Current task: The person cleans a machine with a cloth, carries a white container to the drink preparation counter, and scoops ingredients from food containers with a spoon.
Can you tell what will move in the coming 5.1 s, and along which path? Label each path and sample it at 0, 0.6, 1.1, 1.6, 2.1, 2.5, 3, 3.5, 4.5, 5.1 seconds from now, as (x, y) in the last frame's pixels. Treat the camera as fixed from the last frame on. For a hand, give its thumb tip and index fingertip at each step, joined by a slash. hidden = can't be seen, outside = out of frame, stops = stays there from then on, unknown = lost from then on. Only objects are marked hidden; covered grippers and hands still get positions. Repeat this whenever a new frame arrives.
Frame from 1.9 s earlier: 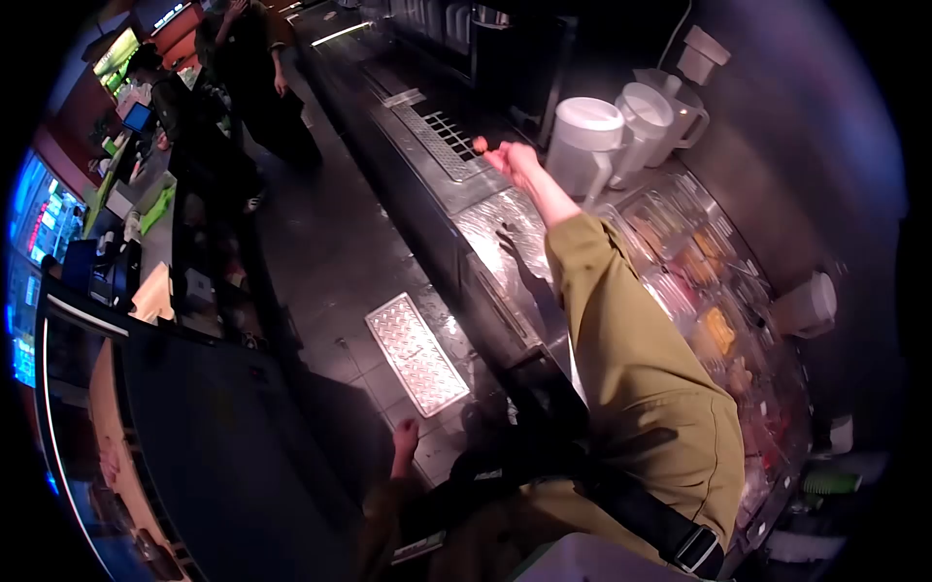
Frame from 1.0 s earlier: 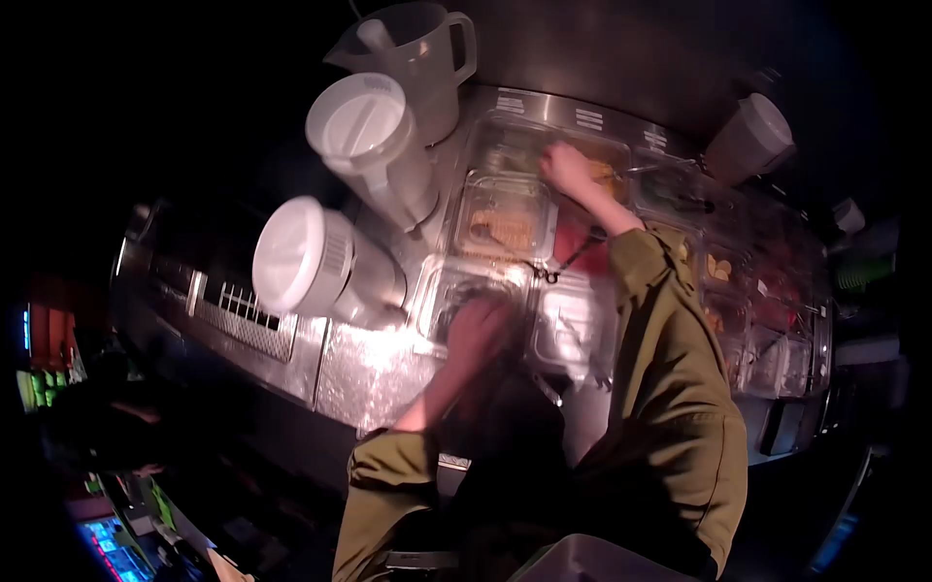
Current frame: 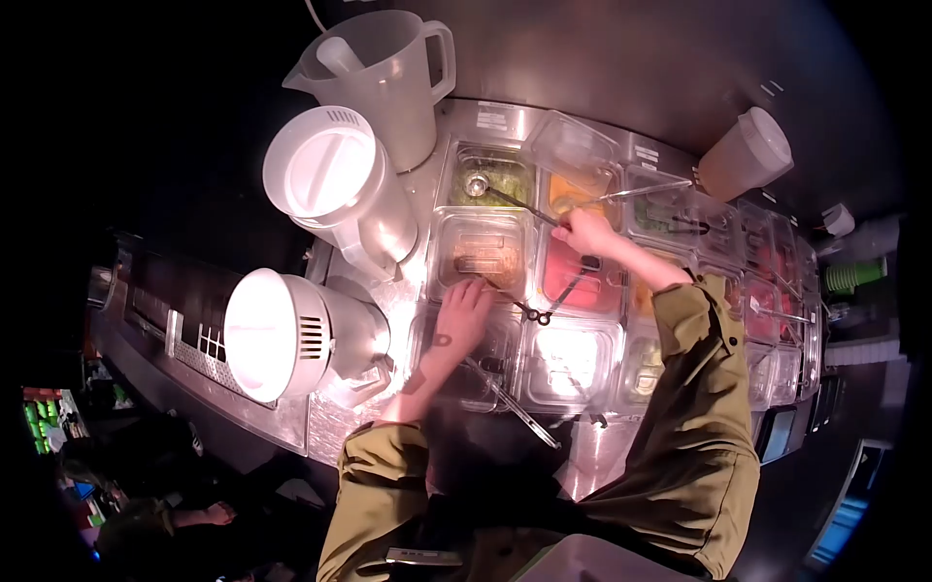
long-handled metal spoon: (521, 205) (508, 199) (495, 175) (471, 159) (538, 165) (490, 178) (508, 178) (511, 180) (502, 168) (494, 143)
left hand: (483, 310)/(491, 290) (479, 321)/(479, 301) (484, 318)/(482, 304) (474, 278)/(463, 256) (485, 286)/(479, 254) (503, 275)/(489, 248) (518, 275)/(507, 241) stops
right hand: (553, 229)/(566, 229) (535, 214)/(540, 215) (517, 180)/(520, 181) (473, 166)/(465, 155) (522, 165)/(528, 171) (477, 180)/(485, 188) (487, 190)/(495, 194) (495, 176)/(512, 191) (489, 167)/(497, 185) (480, 145)/(477, 167)

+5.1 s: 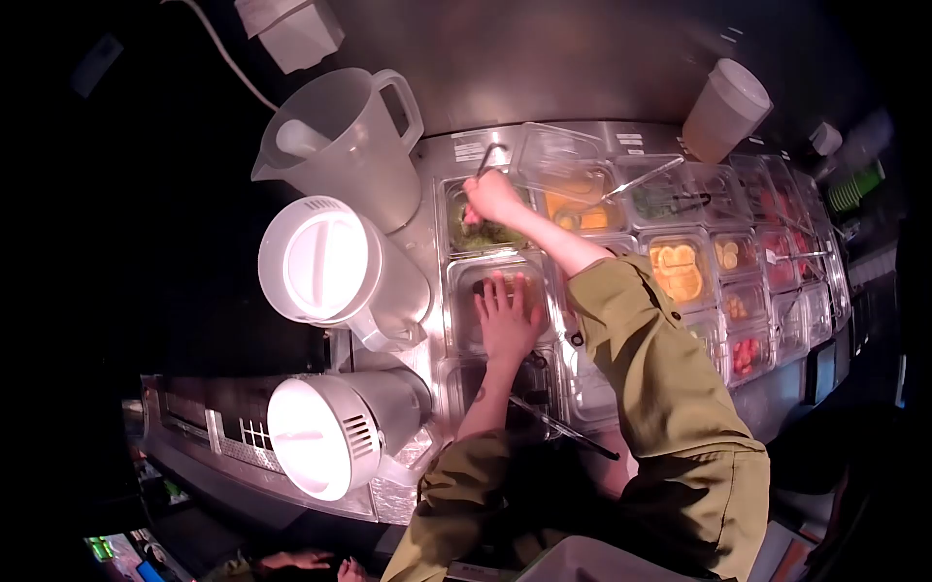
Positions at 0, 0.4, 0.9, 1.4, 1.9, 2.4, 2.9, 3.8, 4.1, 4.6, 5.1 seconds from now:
long-handled metal spoon: (479, 178) (487, 197) (491, 242) (479, 250) (480, 257) (494, 244) (509, 231) (496, 222) (490, 209) (482, 195) (507, 206)
left hand: (537, 307)/(517, 274) (537, 306)/(503, 277) (535, 371)/(524, 345) (528, 385)/(524, 352) (520, 392)/(517, 359) (525, 362)/(511, 340) (524, 325)/(502, 299) stops
right hand: (466, 185)/(469, 208) (454, 196)/(477, 206) (471, 249)/(472, 240) (470, 259)/(469, 249) (477, 257)/(476, 252) (516, 262)/(506, 254) (498, 234)/(504, 231) (491, 221)/(491, 225) (483, 200)/(485, 201) (473, 194)/(479, 201) (493, 200)/(498, 201)

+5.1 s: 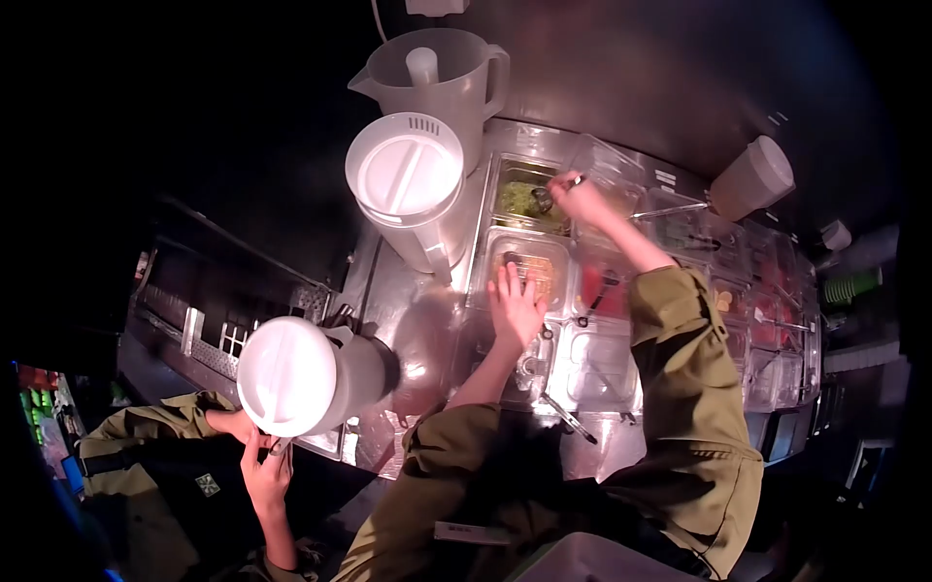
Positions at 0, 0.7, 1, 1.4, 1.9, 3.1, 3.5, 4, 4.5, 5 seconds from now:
long-handled metal spoon: (559, 191) (554, 189) (544, 178) (542, 175) (560, 212) (539, 218) (545, 217) (547, 190) (537, 221) (560, 179)
right hand: (551, 182)/(552, 185) (548, 191)/(547, 190) (538, 170)/(537, 175) (528, 173)/(526, 177) (558, 216)/(561, 216) (527, 212)/(525, 210) (548, 229)/(544, 226) (543, 177)/(538, 184) (540, 219)/(538, 217) (554, 176)/(551, 179)

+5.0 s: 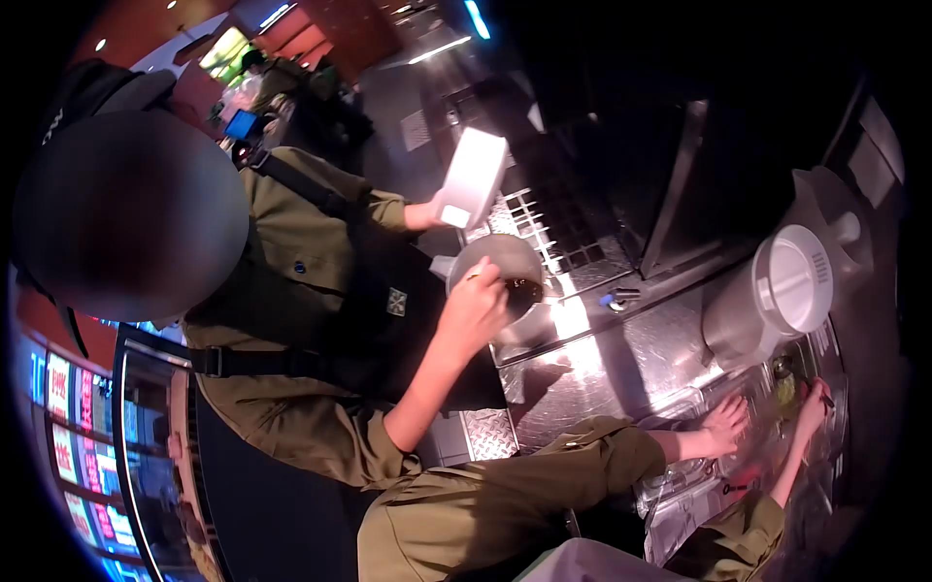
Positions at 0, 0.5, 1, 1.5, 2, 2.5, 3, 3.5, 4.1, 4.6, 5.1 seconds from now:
long-handled metal spoon: (815, 388) (807, 377) (805, 376) (802, 375) (808, 373) (816, 370) (824, 389) (817, 409) (807, 395) (811, 434) (808, 421)
left hand: (738, 447)/(748, 415) (677, 465)/(695, 444) (594, 436)/(595, 411) (594, 439)/(597, 415) (595, 436)/(600, 413) (593, 441)/(603, 417) (599, 439)/(606, 414) (598, 439)/(604, 413) (594, 439)/(597, 414) (622, 490)/(637, 471) (599, 442)/(605, 419)
right hand: (816, 382)/(812, 380) (809, 370)/(807, 371) (809, 367)/(811, 364) (805, 369)/(804, 370) (810, 379)/(804, 379) (819, 364)/(816, 364) (826, 380)/(822, 386) (813, 401)/(811, 400) (797, 384)/(794, 389) (812, 426)/(815, 426) (806, 409)/(800, 408)

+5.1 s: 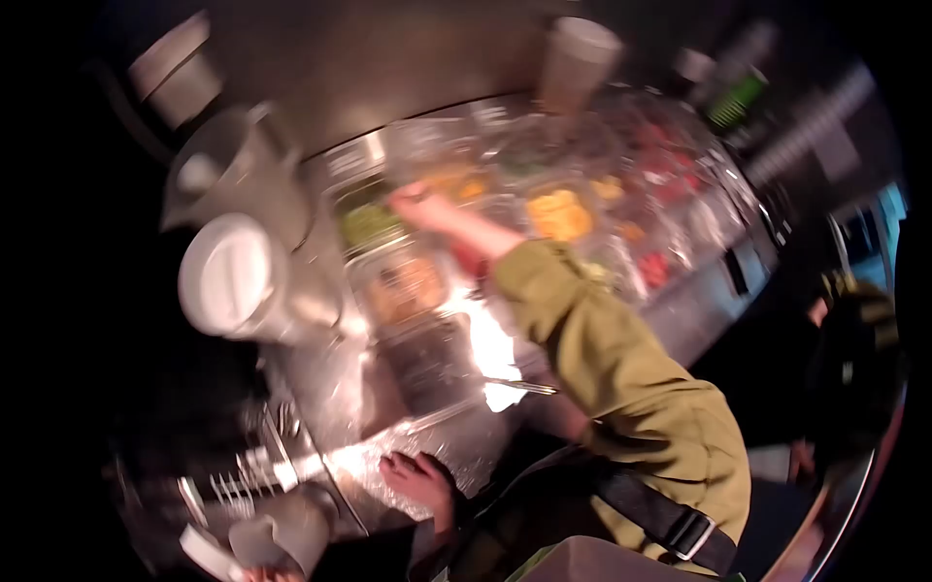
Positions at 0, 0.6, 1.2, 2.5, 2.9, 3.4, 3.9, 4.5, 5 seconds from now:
long-handled metal spoon: (406, 198) (389, 191) (368, 202) (363, 216) (364, 218) (374, 194) (377, 197) (367, 208) (370, 232)
right hand: (390, 206)/(391, 211) (377, 202)/(375, 199) (355, 205)/(355, 204) (351, 215)/(355, 212) (350, 220)/(354, 217) (361, 199)/(367, 197) (363, 205)/(363, 204) (361, 219)/(362, 213) (380, 241)/(385, 238)

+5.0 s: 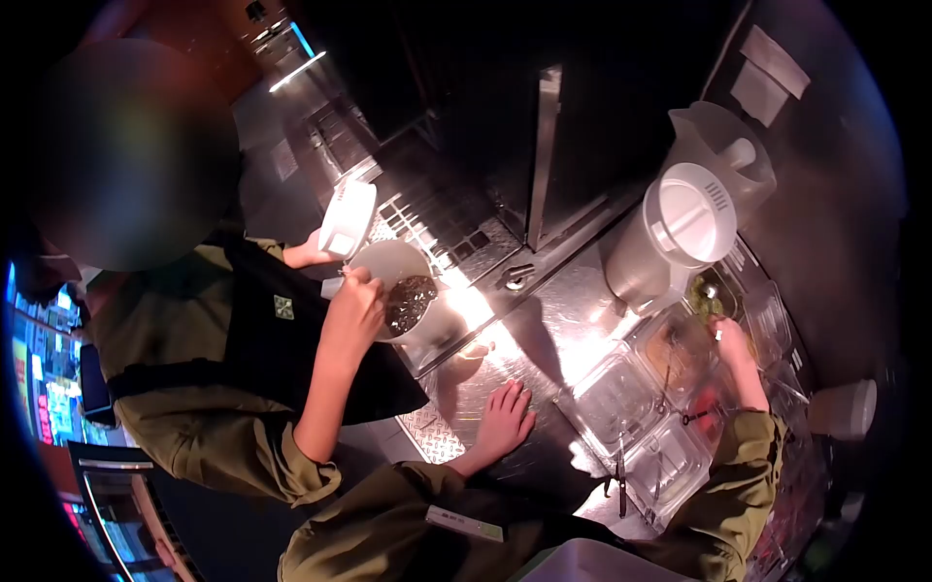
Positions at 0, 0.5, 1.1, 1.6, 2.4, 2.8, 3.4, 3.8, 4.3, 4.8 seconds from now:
clear plastic container lid: (760, 298) (760, 298) (760, 298) (760, 298) (782, 314) (726, 299) stops
long-handled metal spoon: (717, 316) (735, 301) (732, 305) (737, 328) (737, 328) (737, 328) (737, 328) (737, 328) hidden hidden
right hand: (715, 328)/(717, 330) (734, 292)/(735, 299) (743, 293)/(737, 298) (767, 342)/(753, 338) (790, 322)/(788, 320) (735, 322)/(739, 329) (735, 322)/(746, 327) (680, 322)/(699, 295) (680, 284)/(710, 250) (665, 342)/(681, 319)

